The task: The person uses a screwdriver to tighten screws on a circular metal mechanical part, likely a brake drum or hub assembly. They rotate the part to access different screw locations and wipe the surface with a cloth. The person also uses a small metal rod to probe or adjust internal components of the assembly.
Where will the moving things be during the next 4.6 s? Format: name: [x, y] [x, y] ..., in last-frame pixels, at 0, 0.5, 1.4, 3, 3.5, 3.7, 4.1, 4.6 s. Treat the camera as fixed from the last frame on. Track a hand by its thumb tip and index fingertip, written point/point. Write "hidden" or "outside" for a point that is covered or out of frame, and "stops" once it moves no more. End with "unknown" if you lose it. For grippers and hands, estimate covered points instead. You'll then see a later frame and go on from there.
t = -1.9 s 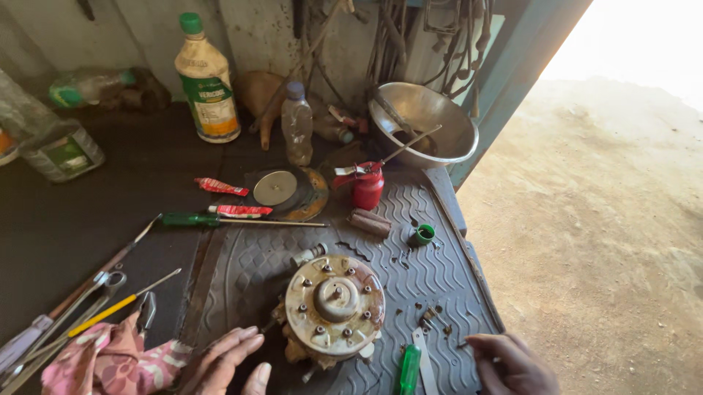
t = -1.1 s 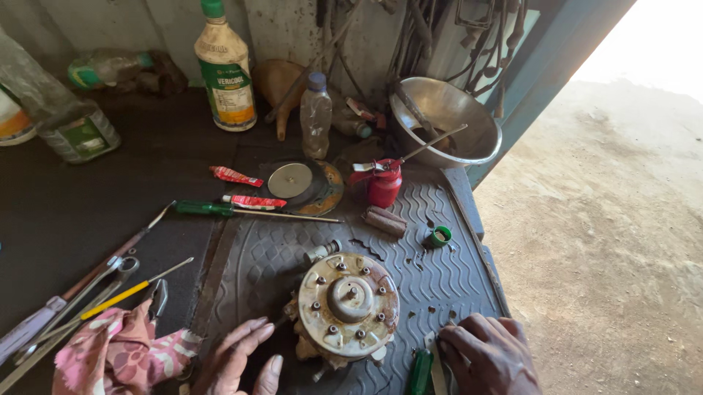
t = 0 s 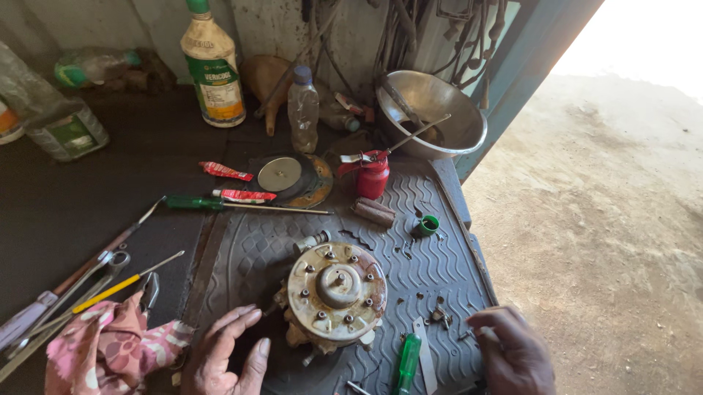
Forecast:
round metal housing: [336, 294] [336, 294] [336, 294] [336, 294] [336, 294] [336, 294] [345, 293] [347, 279]
left hand: [264, 342]/[253, 315] [258, 339]/[248, 315] [360, 350]/[362, 347] unknown
right hand: [477, 330]/[470, 324] [427, 332]/[419, 324] [398, 329]/[397, 332] [393, 323]/[392, 319] [440, 215]/[437, 216] [438, 219]/[434, 220] [440, 213]/[438, 213] [481, 267]/[475, 264]

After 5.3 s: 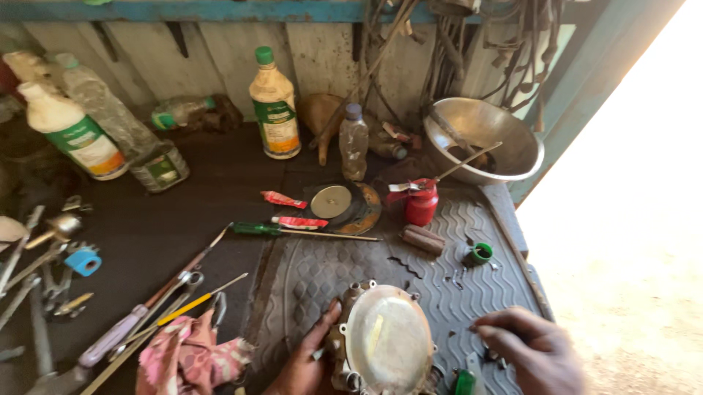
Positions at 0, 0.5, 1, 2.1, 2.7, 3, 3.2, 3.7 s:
round metal housing: [387, 340] [385, 339] [385, 339] [378, 344] [368, 353] [371, 353] [376, 346] [351, 327]
small dark screw: [472, 328] [434, 345] [427, 343] [422, 347] [419, 352] [422, 353] [425, 354] [400, 313]
left hand: [333, 308]/[368, 304] [335, 300]/[386, 326] [335, 300]/[384, 323] [314, 313]/[341, 316] [320, 376]/[336, 314] [321, 377]/[338, 315] [328, 346]/[335, 312] [313, 337]/[328, 322]
right hand: [488, 331]/[483, 326] [443, 345]/[444, 345] [432, 347]/[437, 339] [431, 354]/[429, 346] [424, 350]/[434, 348] [421, 344]/[443, 355] [473, 343]/[507, 372] outside

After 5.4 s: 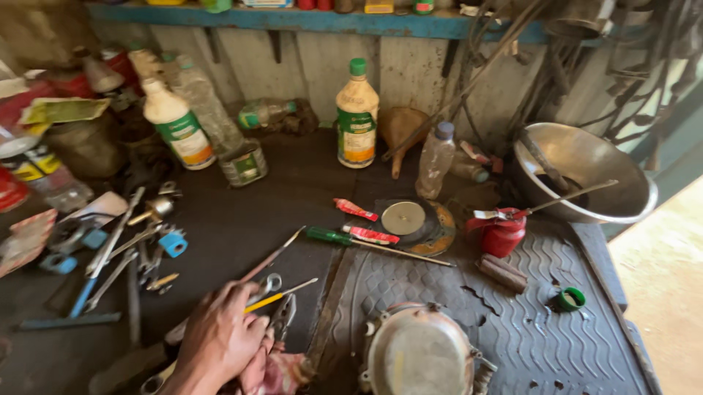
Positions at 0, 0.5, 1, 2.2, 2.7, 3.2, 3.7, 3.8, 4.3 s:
pink patterned cloth: [272, 371] [245, 360] [267, 362] stops
thin yellow screwdriver: [277, 296] [307, 327] stops
long steel ring spanner: [258, 294] [297, 319] stops
left hand: [266, 314]/[254, 283] [252, 281]/[245, 279] [272, 261]/[269, 257] [468, 364]/[468, 347] outside/[552, 383] outside [386, 335]/[388, 314] [359, 337]/[355, 308] [370, 364]/[359, 323]

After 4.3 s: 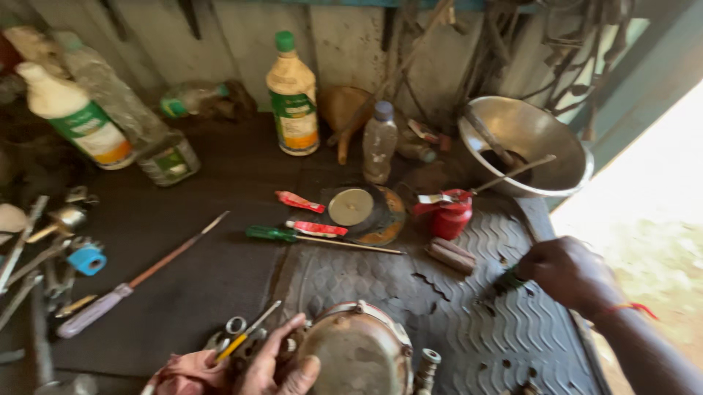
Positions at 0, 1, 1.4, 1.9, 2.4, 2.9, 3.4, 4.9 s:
round metal housing: [354, 353] [405, 349] [412, 350] [412, 352] [414, 351] [416, 349] [415, 352] [409, 355]
small dark screw: hidden [481, 311] [468, 326] [490, 344] outside outside outside hidden
left hand: [311, 362]/[301, 319] [349, 308]/[375, 291] [362, 310]/[380, 290] [361, 307]/[380, 287] [360, 307]/[381, 288] [360, 306]/[381, 288] [359, 307]/[380, 289] [354, 311]/[375, 295]
right hand: [525, 266]/[521, 269] [502, 313]/[497, 307] [486, 332]/[478, 326] [506, 354]/[500, 347] outside outside outside outside

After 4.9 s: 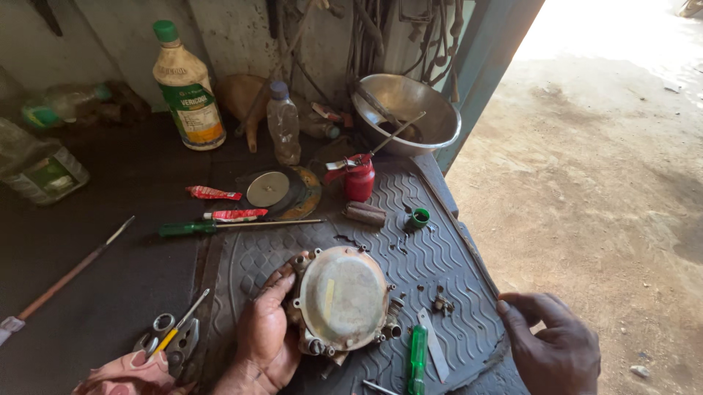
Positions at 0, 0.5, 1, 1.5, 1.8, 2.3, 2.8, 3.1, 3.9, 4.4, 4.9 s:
round metal housing: [343, 298] [342, 298] [344, 297] [343, 298] [343, 297] [344, 298] [344, 300] [342, 300] [342, 301] [326, 312] [315, 310]
left hand: [289, 276]/[307, 258] [290, 275]/[307, 256] [289, 276]/[306, 256] [290, 276]/[307, 256] [291, 275]/[308, 255] [291, 273]/[308, 254] [291, 275]/[307, 256] [287, 275]/[306, 257] [281, 279]/[303, 262] [257, 295]/[280, 283] [250, 311]/[255, 295]
right hand: [500, 308]/[502, 307] [378, 346]/[383, 332] [375, 344]/[391, 338] [377, 348]/[385, 327] [382, 350]/[388, 331] [377, 345]/[390, 333] [376, 340]/[386, 337] [434, 309]/[445, 324] [443, 317]/[445, 297] [470, 302]/[466, 297] [459, 346]/[460, 340]

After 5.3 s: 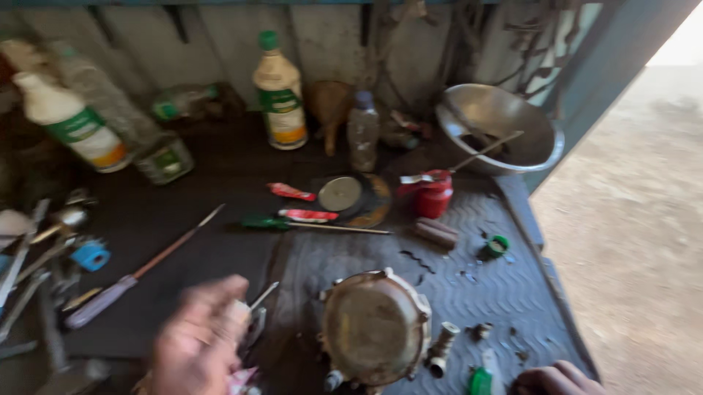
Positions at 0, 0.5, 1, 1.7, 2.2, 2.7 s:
short metal pin: hidden hidden hidden [96, 218] [328, 290] [459, 314]
left hand: [235, 309]/[232, 286] [53, 284]/[48, 293] [62, 287]/[56, 287] [83, 235]/[86, 234] [317, 265]/[323, 268] [454, 344]/[452, 339]

